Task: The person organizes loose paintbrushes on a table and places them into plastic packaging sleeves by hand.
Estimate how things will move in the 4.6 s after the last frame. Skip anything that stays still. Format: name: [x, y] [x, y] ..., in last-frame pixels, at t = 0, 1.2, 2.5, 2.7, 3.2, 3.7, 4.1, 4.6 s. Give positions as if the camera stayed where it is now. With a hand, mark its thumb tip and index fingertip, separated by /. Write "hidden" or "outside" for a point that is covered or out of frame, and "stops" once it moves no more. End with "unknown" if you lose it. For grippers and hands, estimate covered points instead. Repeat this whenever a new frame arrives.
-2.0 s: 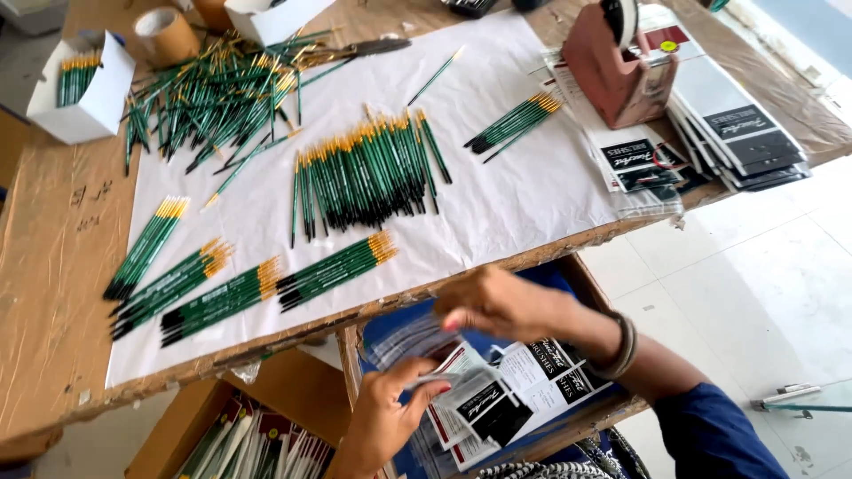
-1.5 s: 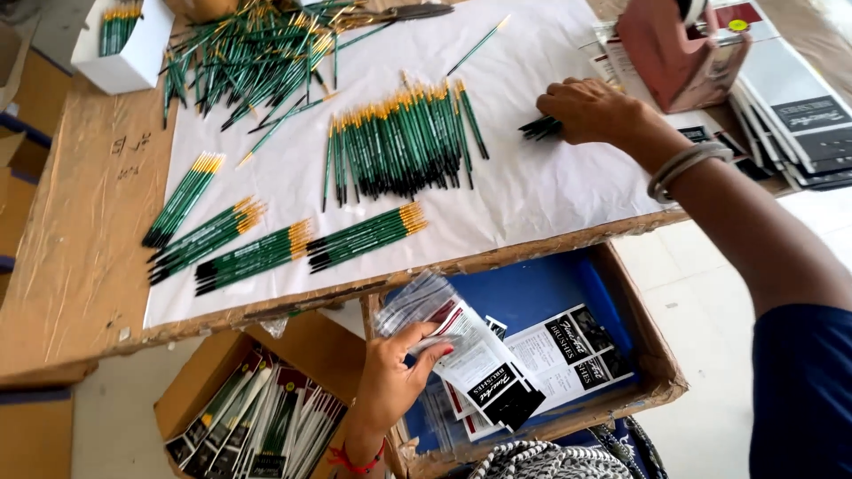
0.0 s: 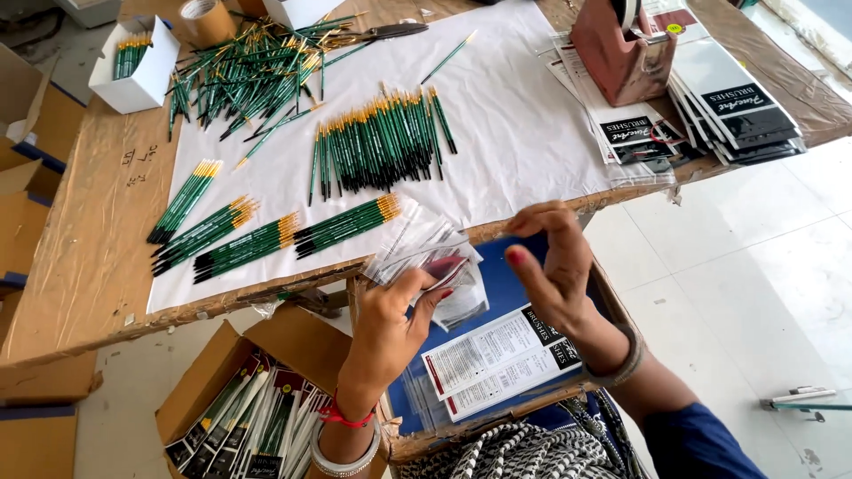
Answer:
bundle of green paintbrushes: [346, 225] [346, 225] [335, 221] [343, 218] [476, 129] [414, 215] hidden hidden
printed plastic packaging sleeve: [439, 273] [486, 367] stops
printed plastic packaging sleeve: hidden [364, 259] [417, 321] [416, 320] [414, 317] [445, 305] [438, 285] [442, 275]
left hand: [442, 290]/[432, 287] [393, 280]/[386, 262] [418, 341]/[416, 326] [414, 340]/[412, 327] [417, 335]/[413, 323] [445, 291]/[440, 273] [437, 280]/[424, 264] [430, 290]/[404, 244]
right hand: [504, 261]/[504, 247] [488, 310]/[478, 264] [357, 240]/[342, 207] [369, 221]/[364, 206] [463, 149]/[470, 172] [406, 237]/[427, 251] [423, 244]/[424, 243] [473, 309]/[467, 291]

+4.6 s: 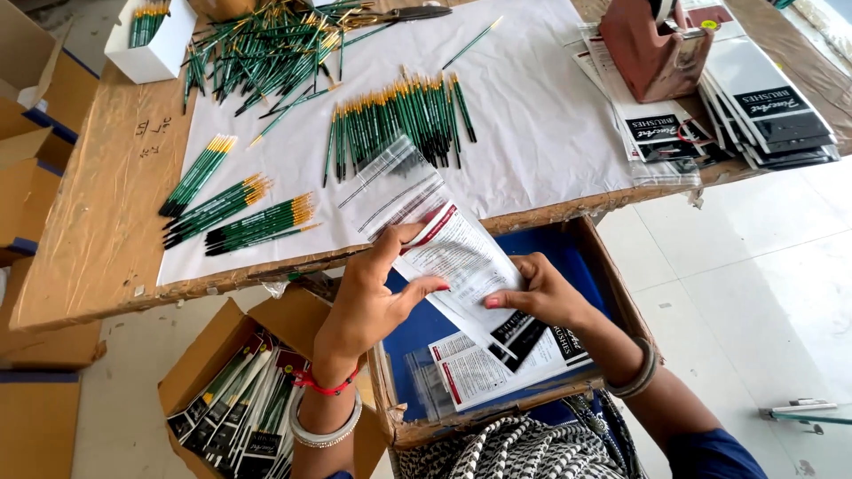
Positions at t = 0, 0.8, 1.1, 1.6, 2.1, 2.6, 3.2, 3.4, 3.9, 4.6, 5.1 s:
bundle of green paintbrushes: [260, 225] [260, 225] [260, 225] [259, 221] [412, 131] [498, 195] hidden hidden hidden hidden hidden
printed plastic packaging sleeve: [459, 266] [493, 337] stops
printed plastic packaging sleeve: hidden [403, 282] [411, 293] [437, 310] [424, 305] [414, 216] [434, 250] [431, 240] [466, 269] [494, 326] [494, 326]
printed plastic packaging sleeve: hidden hidden hidden hidden hidden hidden hidden hidden [371, 218] [410, 299] [381, 295]
left hand: [448, 280]/[424, 233] [410, 284]/[386, 246] [430, 325]/[420, 308] [440, 344]/[440, 332] [437, 340]/[436, 323] [442, 266]/[446, 236] [432, 251]/[426, 235] [431, 251]/[421, 246] [397, 270]/[393, 229] [399, 281]/[387, 252] [401, 317]/[402, 313]
right hand: [487, 302]/[482, 283] [424, 263]/[418, 254] [400, 267]/[423, 280] [282, 237]/[277, 207] [396, 169]/[408, 159] [463, 204]/[467, 217] [442, 249]/[437, 222] [469, 264]/[476, 225] [499, 288]/[490, 286] [403, 238]/[400, 204] [343, 260]/[327, 224]

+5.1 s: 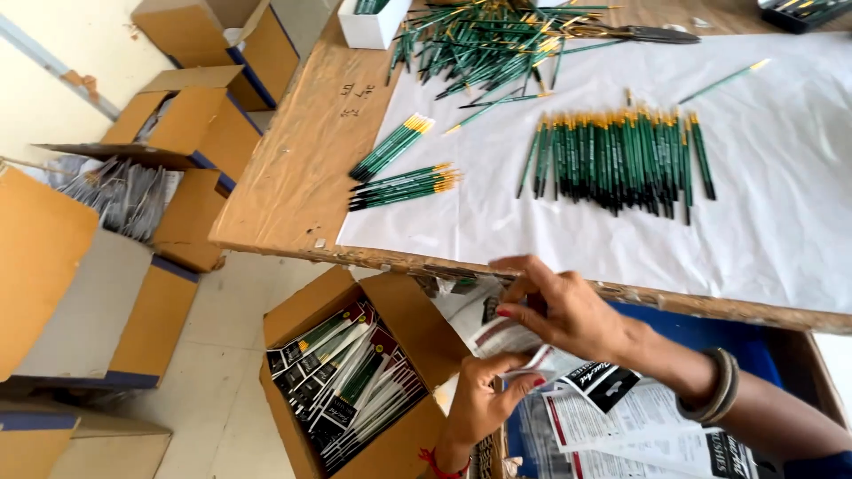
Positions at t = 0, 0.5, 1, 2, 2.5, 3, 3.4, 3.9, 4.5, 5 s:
bundle of green paintbrushes: [402, 188] [372, 199] [655, 195] [704, 345] hidden hidden hidden hidden hidden hidden
bundle of green paintbrushes: [390, 148] [390, 148] [390, 148] [390, 148] [390, 148] [390, 148] [390, 148] [390, 148] [366, 162] [512, 193]
printed plastic packaging sleeve: [532, 349] [526, 352] [531, 348] [643, 352] [641, 351] [640, 385] [667, 418] stops
printed plastic packaging sleeve: hidden hidden hidden [610, 282] [620, 287] [537, 326] [616, 367] [582, 384] [573, 382] [585, 372]
left hand: [542, 378]/[539, 371] [535, 394]/[538, 384] [549, 393]/[546, 378] [670, 353]/[663, 321] [654, 361]/[625, 362] [561, 387]/[577, 359] [630, 403]/[644, 375] [592, 394]/[578, 359] [569, 408]/[568, 395] [576, 397]/[579, 384]
right hand: [507, 298]/[502, 256] [385, 213]/[385, 188] [591, 228]/[601, 211] [724, 319]/[711, 325] [635, 386]/[689, 352] [703, 429]/[683, 385] [648, 367]/[644, 366] [585, 335]/[602, 354] [391, 155]/[374, 152] unknown

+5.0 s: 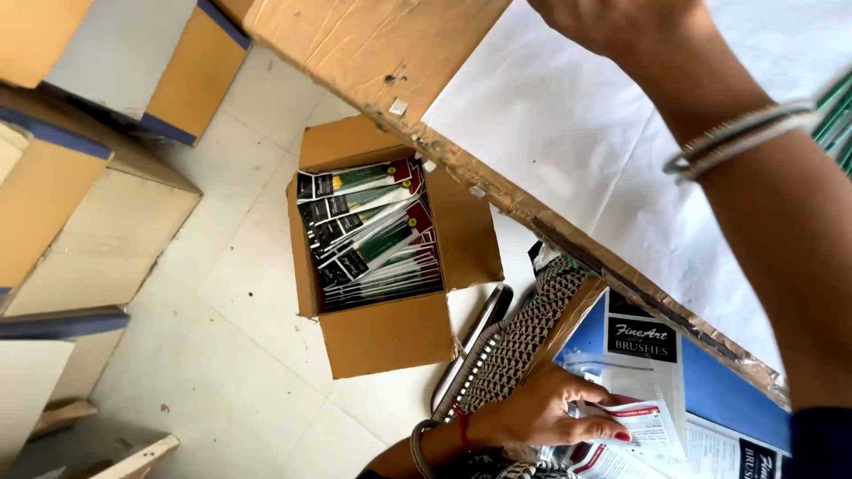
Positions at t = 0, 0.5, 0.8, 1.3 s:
bundle of green paintbrushes: [669, 173] outside outside hidden
printed plastic packaging sleeve: [639, 412] [684, 376] [757, 419] outside
left hand: [617, 434]/[624, 418] [688, 444]/[706, 415] [746, 458]/[782, 442] outside/[821, 478]

